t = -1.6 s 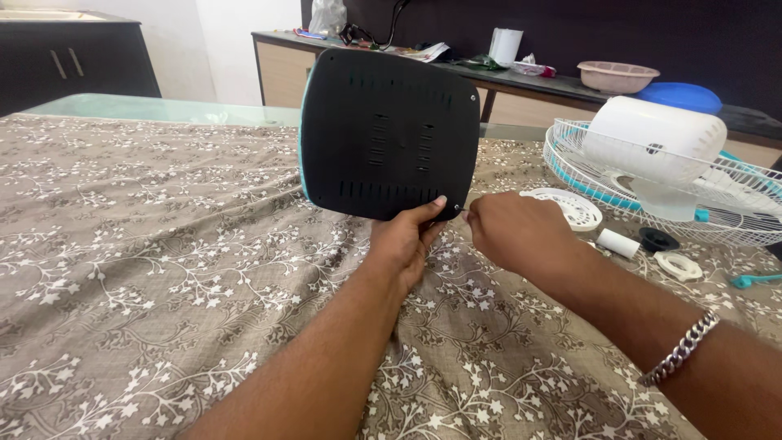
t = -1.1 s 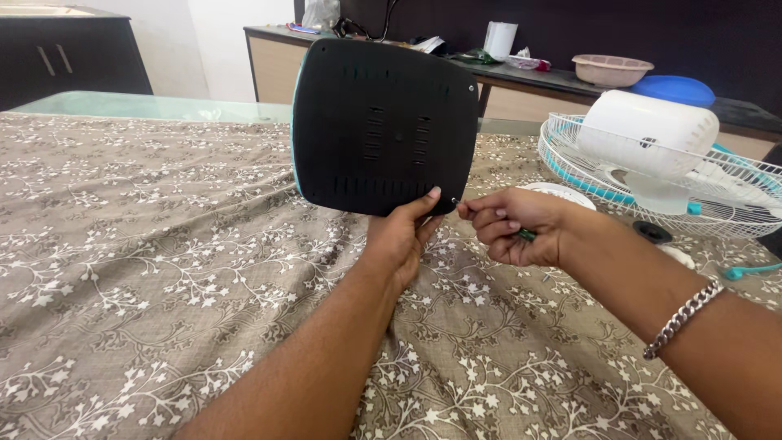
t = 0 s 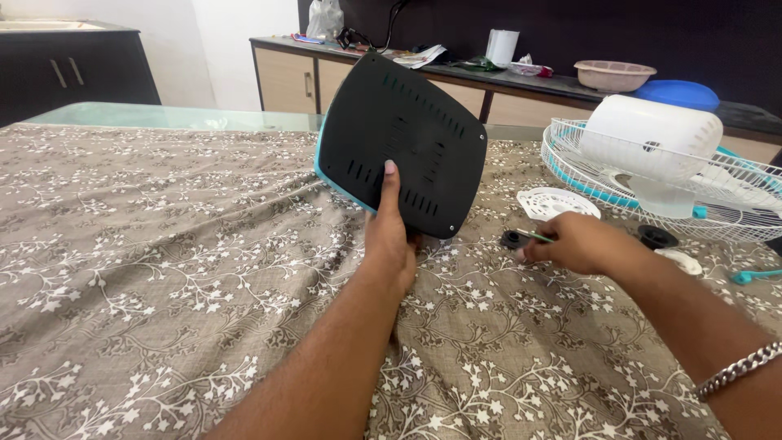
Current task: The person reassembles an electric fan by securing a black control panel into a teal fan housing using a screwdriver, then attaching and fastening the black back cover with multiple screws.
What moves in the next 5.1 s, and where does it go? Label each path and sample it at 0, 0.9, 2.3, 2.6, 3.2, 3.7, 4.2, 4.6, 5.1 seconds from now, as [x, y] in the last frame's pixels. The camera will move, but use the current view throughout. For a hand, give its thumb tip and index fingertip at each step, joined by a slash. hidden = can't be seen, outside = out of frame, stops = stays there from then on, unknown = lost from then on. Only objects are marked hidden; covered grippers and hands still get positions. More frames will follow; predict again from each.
black and teal fan base: [401, 144] [418, 152] [413, 165] [398, 129] [392, 123] [398, 128] [400, 127] [402, 130] [403, 133]
green screwdriver: [535, 237] [519, 229] [428, 192] [414, 216] [408, 215] [407, 222] [404, 230] stops
small silver screw: [451, 227] [447, 238] hidden [487, 149] [482, 134] [486, 147] [487, 145] [488, 150] [488, 156]
left hand: [388, 168]/[394, 180] [379, 141]/[303, 105] [355, 163]/[348, 165] [324, 161]/[334, 165] [320, 165]/[334, 171] [326, 165]/[342, 165] [327, 168]/[343, 172] [330, 166]/[344, 166] [332, 165]/[344, 165]
right hand: [521, 260]/[542, 258] [505, 242]/[513, 241] [401, 205]/[403, 209] [385, 227]/[387, 227] [384, 226]/[377, 226] [378, 232]/[380, 213] [378, 235]/[374, 213] [378, 236]/[386, 211] [373, 236]/[374, 212]

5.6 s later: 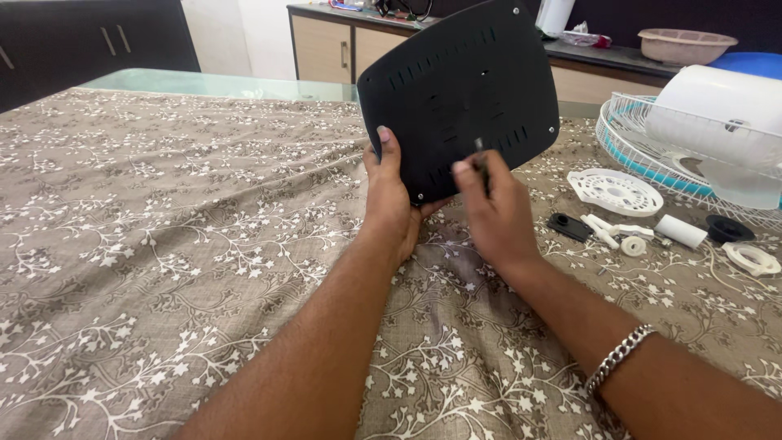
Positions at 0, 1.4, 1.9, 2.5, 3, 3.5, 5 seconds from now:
green screwdriver: [481, 169] [483, 175] [482, 179] [456, 181] [457, 183] [456, 182] [445, 182]
small silver screw: [551, 130] [551, 139] [552, 140] [552, 144] stops
left hand: [377, 131]/[381, 136] [408, 138]/[402, 137] stops
right hand: [457, 165]/[458, 176] [474, 181]/[478, 167] [464, 182]/[474, 174] [444, 198]/[455, 153] [454, 197]/[454, 162] [456, 195]/[459, 144] [449, 193]/[440, 157]

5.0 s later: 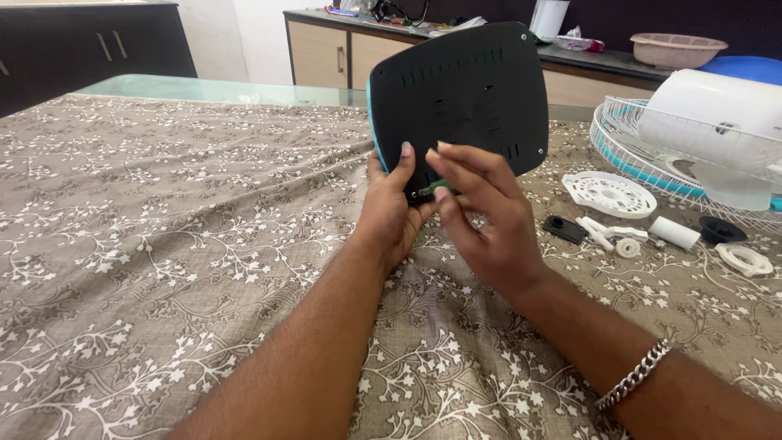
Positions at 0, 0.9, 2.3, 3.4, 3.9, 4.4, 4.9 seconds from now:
black and teal fan base: [458, 111] [455, 112] [461, 123] [448, 150] [453, 149] [458, 155] [451, 153]
green screwdriver: [439, 187] [438, 187] [433, 198] [612, 228] [612, 247] [573, 213] [451, 113]
small silver screw: [540, 152] [538, 151] [536, 173] [519, 197] [525, 196] [524, 205] hidden
small silver screw: [414, 194] [410, 195] [407, 202] [387, 221] stops
small silver screw: hidden hidden [597, 274] hidden hidden hidden [404, 118]
left hand: [401, 146]/[392, 142] [397, 144]/[395, 142] [401, 151]/[394, 145] [387, 149]/[362, 148] [388, 136]/[357, 126] [390, 122]/[376, 86] [379, 125]/[375, 94]
right hand: [442, 198]/[433, 162] [445, 199]/[442, 152] [439, 202]/[422, 178] [595, 259]/[596, 262] [594, 272]/[607, 275] [542, 229]/[555, 232] [420, 113]/[411, 114]

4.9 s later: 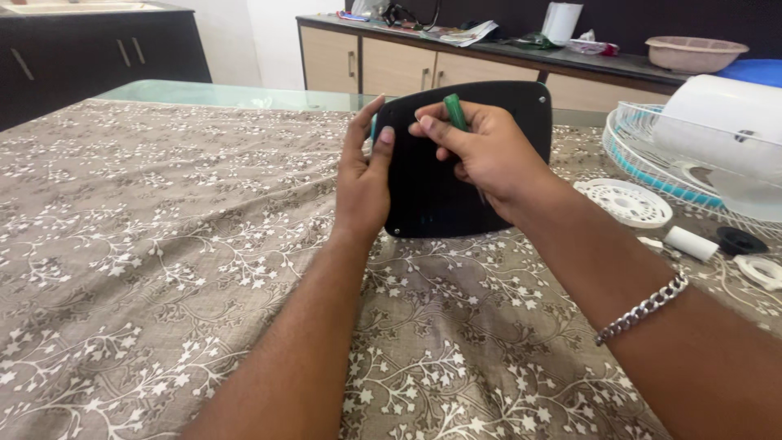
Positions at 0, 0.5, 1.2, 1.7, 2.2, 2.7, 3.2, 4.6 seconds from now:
green screwdriver: [459, 122] [427, 109] [439, 116] [463, 164] [449, 210] [436, 199] [467, 134] [437, 116]
small silver screw: [412, 127] [381, 118] [384, 112] [389, 115] [394, 107] [394, 110] [394, 110] [397, 115]
left hand: [387, 133]/[383, 102] [382, 133]/[376, 101] [387, 134]/[375, 102] [410, 117]/[382, 106] [410, 114]/[383, 92] [409, 115]/[380, 95] [405, 117]/[383, 105] [400, 119]/[395, 113]
right hand: [428, 122]/[419, 122] [396, 109]/[387, 113] [394, 119]/[415, 130] [437, 146]/[440, 164] [480, 174]/[445, 197] [446, 187]/[434, 195] [458, 139]/[458, 123] [417, 123]/[422, 103]

